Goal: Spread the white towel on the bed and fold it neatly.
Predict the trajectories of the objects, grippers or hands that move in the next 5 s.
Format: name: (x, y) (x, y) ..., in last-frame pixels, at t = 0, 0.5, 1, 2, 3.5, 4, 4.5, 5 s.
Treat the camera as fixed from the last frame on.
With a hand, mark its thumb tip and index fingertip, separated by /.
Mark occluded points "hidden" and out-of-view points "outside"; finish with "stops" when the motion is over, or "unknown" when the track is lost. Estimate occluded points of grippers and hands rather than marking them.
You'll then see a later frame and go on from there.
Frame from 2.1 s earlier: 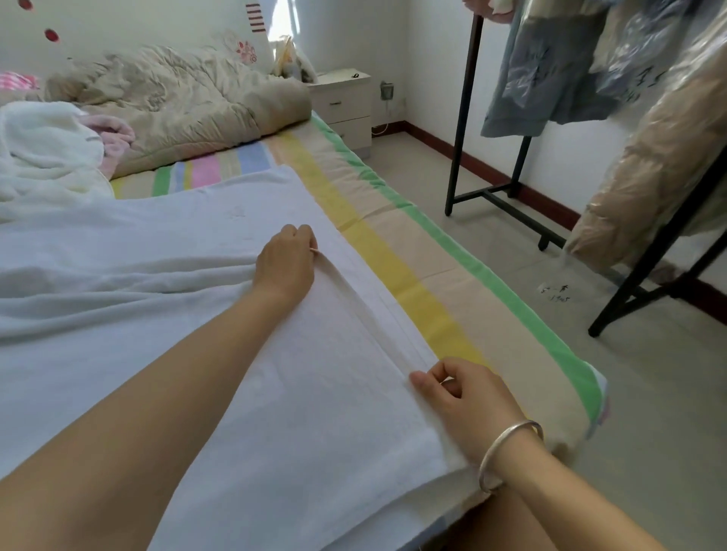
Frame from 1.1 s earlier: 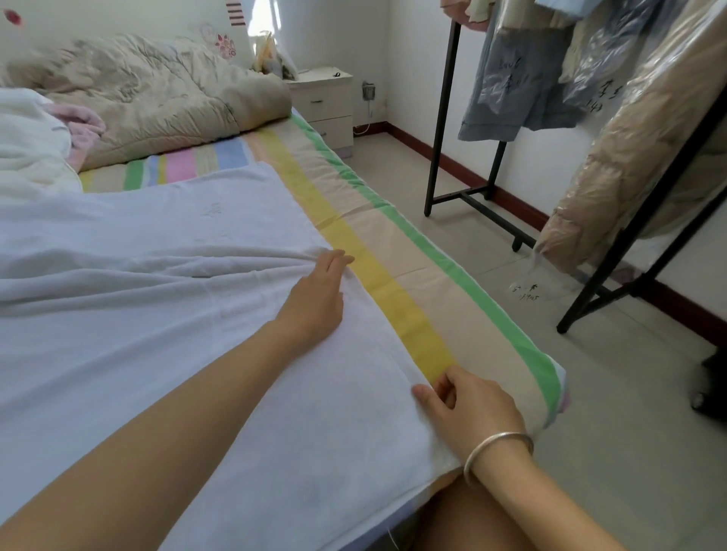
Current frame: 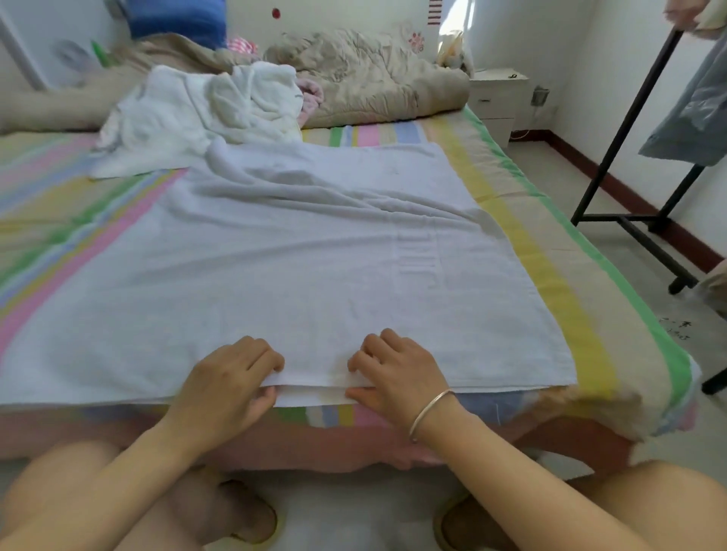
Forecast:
white bath towel: (312, 250) (313, 249) (321, 248) (322, 248) (288, 252) (288, 252) (287, 251) (303, 242)
left hand: (265, 383)/(272, 373) (244, 411)/(246, 404) (51, 416)/(63, 358) outside/(11, 417) (456, 392)/(453, 377) (459, 390)/(456, 387) (484, 394)/(471, 397) (408, 297)/(411, 300)
right hand: (354, 391)/(362, 370) (357, 395)/(367, 400) (196, 391)/(205, 376) (187, 374)/(182, 376) (568, 343)/(572, 357) (556, 339)/(561, 362) (551, 348)/(559, 376) (492, 317)/(501, 291)

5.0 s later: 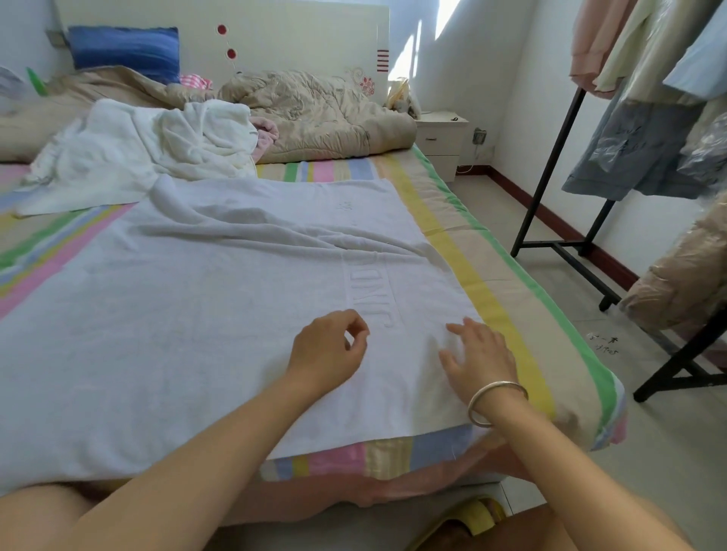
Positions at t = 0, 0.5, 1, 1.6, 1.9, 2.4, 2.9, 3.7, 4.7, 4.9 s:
white bath towel: (244, 290) (244, 290) (270, 260) (265, 261) (272, 257) (277, 248) (274, 249) (274, 266) stops
left hand: (363, 332)/(366, 335) (278, 245)/(283, 240) (267, 236)/(263, 225) (263, 221)/(250, 233) (264, 212)/(261, 223) (277, 187)/(278, 195) (262, 203)/(266, 204) (282, 187)/(284, 185) (280, 184)/(284, 181) (282, 182)/(286, 174)
right hand: (443, 347)/(451, 321) (352, 256)/(356, 241) (303, 224)/(311, 223) (271, 225)/(294, 238) (297, 209)/(304, 212) (388, 194)/(389, 199) (372, 184)/(374, 190) (384, 183)/(390, 189) stops

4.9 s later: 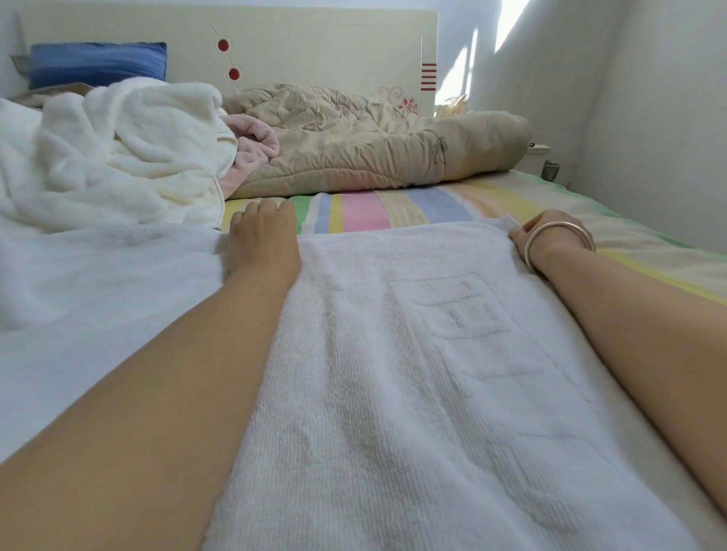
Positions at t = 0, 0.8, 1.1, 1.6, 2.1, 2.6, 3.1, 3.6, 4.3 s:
white bath towel: (233, 489) (236, 479) (231, 484) (148, 454) (140, 542) outside outside hidden hidden
left hand: (271, 231)/(283, 213) (331, 229)/(309, 238) (334, 236)/(312, 242) (405, 288)/(401, 271) (542, 378)/(482, 314) (581, 343)/(507, 296) (621, 382)/(520, 332) unknown
right hand: (508, 220)/(524, 239) (511, 224)/(533, 237) (508, 217)/(531, 240) (632, 290)/(625, 277) (719, 361)/outside outside outside unknown

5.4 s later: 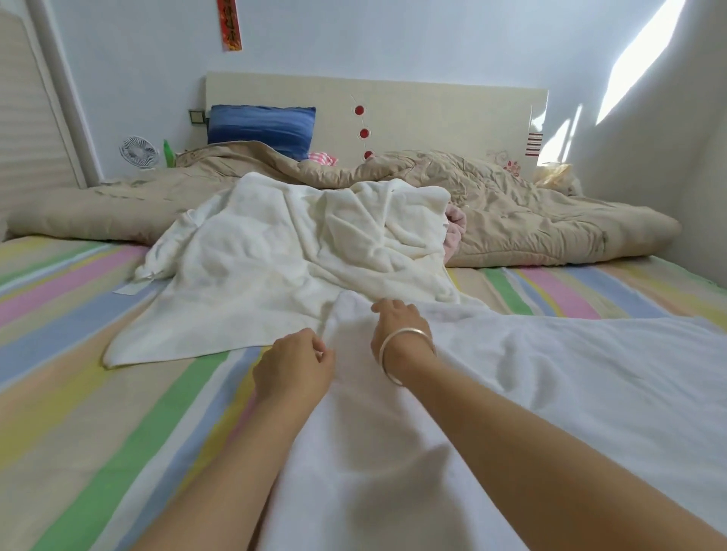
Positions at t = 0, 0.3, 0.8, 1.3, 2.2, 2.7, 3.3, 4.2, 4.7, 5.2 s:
white bath towel: (534, 443) (465, 436) (423, 424) (438, 415) (442, 419) (467, 423) (472, 426) (489, 431) (536, 477) outside
left hand: (326, 345)/(322, 350) (331, 334)/(316, 357) (312, 330)/(309, 341) (320, 321)/(301, 354) (312, 324)/(303, 347) (310, 329)/(302, 348) (375, 298)/(372, 304) (362, 302)/(348, 295) (314, 349)/(329, 334) outside
right hand: (383, 327)/(374, 309) (358, 300)/(361, 305) (318, 287)/(325, 288) (352, 291)/(357, 299) (369, 285)/(386, 301) (410, 319)/(410, 304) (489, 312)/(470, 307) (529, 308)/(528, 307) (586, 347)/(591, 353) outside

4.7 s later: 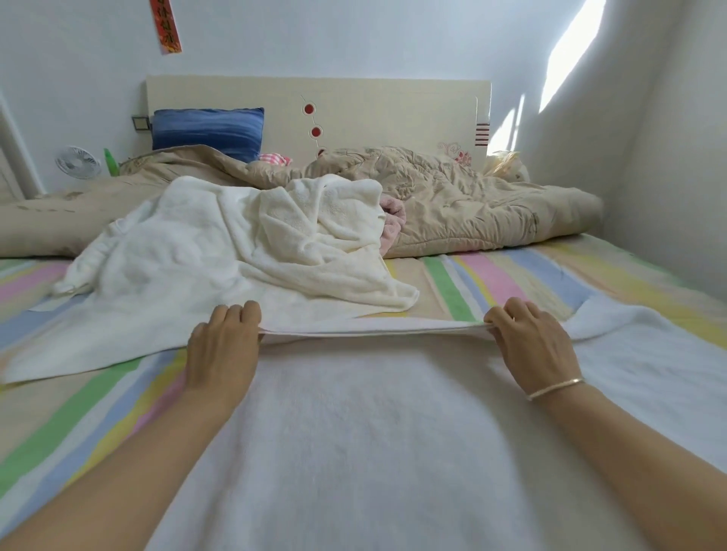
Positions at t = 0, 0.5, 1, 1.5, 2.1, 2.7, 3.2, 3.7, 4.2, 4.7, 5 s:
white bath towel: (443, 454) outside outside outside outside outside outside outside outside outside outside
left hand: (232, 350)/(244, 334) outside outside outside outside outside outside outside outside outside outside
right hand: (498, 324)/(502, 330) outside outside outside outside outside outside outside unknown

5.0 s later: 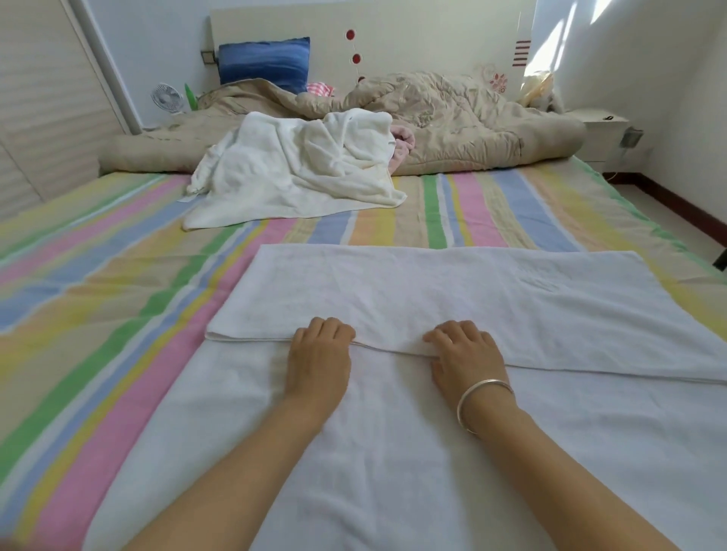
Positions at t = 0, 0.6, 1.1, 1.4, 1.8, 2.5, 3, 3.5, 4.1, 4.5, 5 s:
white bath towel: (454, 375) (445, 368) (437, 389) (437, 389) (424, 414) (452, 380) (429, 319) (430, 328) (423, 327) (407, 324) (440, 322)
left hand: (337, 364)/(351, 346) (309, 359)/(322, 345) (239, 499)/(262, 456) outside/(206, 526) outside/(138, 513) (204, 308)/(196, 317) (242, 231)/(235, 237) (272, 248)/(264, 253) (403, 255)/(412, 243) (501, 263)/(509, 259) (480, 271)/(474, 271)
right hand: (447, 384)/(435, 355) (438, 377)/(426, 362) outside/(272, 540) outside/(274, 534) outside/(277, 542) (457, 486)/(477, 511) (441, 237)/(461, 247) (416, 249)/(428, 252) (475, 232)/(481, 260) (609, 293)/(602, 275) (607, 284)/(619, 293)

